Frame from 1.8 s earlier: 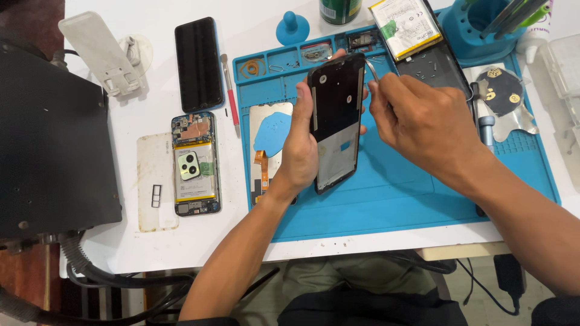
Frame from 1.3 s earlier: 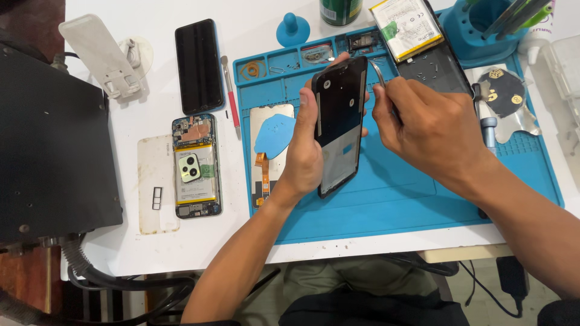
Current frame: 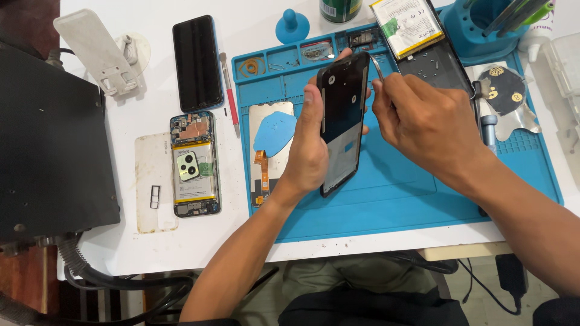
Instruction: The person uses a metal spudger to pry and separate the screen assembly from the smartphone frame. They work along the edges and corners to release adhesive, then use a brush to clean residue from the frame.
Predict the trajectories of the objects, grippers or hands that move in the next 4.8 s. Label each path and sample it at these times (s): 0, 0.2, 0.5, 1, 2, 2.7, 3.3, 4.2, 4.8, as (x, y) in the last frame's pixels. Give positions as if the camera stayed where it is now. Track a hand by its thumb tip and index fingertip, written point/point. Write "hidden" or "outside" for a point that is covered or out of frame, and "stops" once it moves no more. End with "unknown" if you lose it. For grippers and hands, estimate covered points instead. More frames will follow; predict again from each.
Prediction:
left hand: (306, 91)/(347, 58) (303, 87)/(345, 56) (298, 91)/(343, 57) (300, 90)/(343, 57) (305, 89)/(347, 55) (294, 78)/(343, 65) (292, 79)/(334, 44) (285, 83)/(348, 83) (286, 87)/(347, 83)
right hand: (376, 88)/(400, 108) (376, 91)/(398, 110) (377, 87)/(398, 109) (375, 88)/(395, 103) (377, 98)/(395, 109) (367, 142)/(388, 141) (402, 60)/(397, 62) (397, 76)/(389, 72) (390, 81)/(389, 66)

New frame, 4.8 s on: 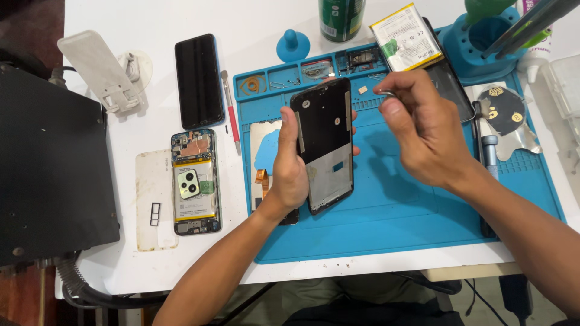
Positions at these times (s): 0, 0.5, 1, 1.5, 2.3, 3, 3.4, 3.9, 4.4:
left hand: (283, 110)/(344, 104) (299, 119)/(346, 97) (319, 116)/(342, 115) (324, 152)/(327, 133) (323, 152)/(331, 128) (322, 150)/(331, 130) (322, 151)/(330, 133) stops
right hand: (385, 104)/(384, 89) (374, 107)/(378, 99) (371, 125)/(369, 116) (355, 158)/(350, 148) (343, 183)/(351, 175) (342, 180)/(353, 173) (344, 177)/(352, 171) stops

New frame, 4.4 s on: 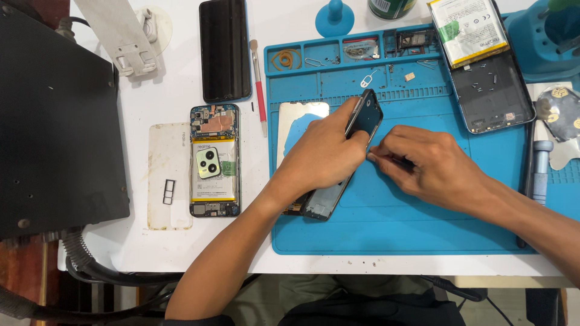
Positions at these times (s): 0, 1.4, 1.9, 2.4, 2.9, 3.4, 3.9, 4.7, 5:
right hand: (376, 165)/(383, 159) (397, 131)/(401, 125) (387, 156)/(388, 146) (360, 197)/(365, 189) (348, 222)/(354, 215) (346, 224)/(353, 216) (345, 220)/(356, 216) (367, 180)/(367, 170) (403, 160)/(386, 142)

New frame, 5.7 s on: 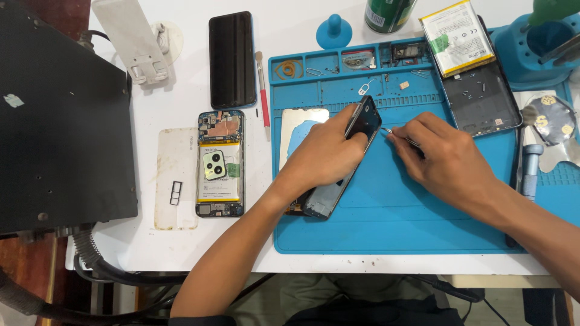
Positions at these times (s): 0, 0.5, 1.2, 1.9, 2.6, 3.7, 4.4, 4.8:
right hand: (392, 142)/(401, 139) (394, 141)/(398, 134) (384, 163)/(389, 156) (371, 209)/(363, 197) (369, 196)/(369, 188) (359, 209)/(366, 203) (378, 170)/(379, 162) (384, 159)/(393, 156)

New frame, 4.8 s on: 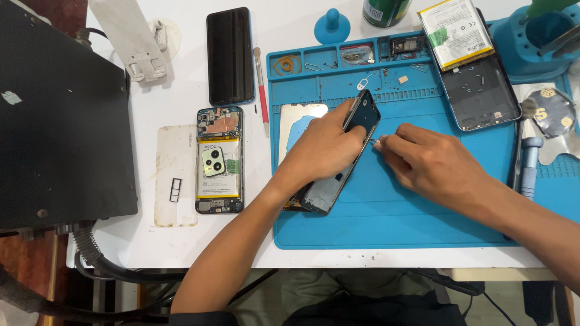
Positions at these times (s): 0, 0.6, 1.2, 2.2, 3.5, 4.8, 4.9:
right hand: (382, 155)/(391, 153) (386, 145)/(399, 142) (390, 136)/(401, 133) (388, 138)/(401, 136) (390, 147)/(393, 138) (390, 130)/(403, 130) (392, 131)/(402, 130)

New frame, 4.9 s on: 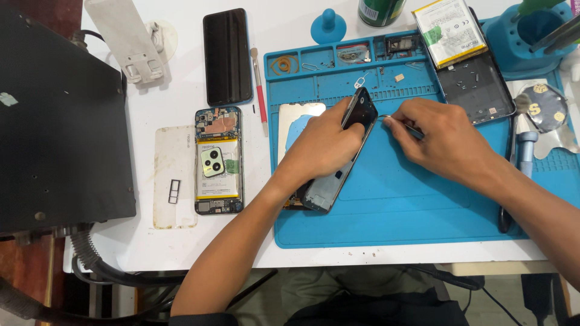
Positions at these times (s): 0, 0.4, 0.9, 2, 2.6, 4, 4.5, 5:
right hand: (389, 126)/(399, 125) (388, 125)/(404, 125) (389, 125)/(402, 125) (388, 127)/(401, 126) (388, 129)/(395, 126) (383, 129)/(396, 132) (383, 136)/(393, 136) (372, 166)/(375, 163)

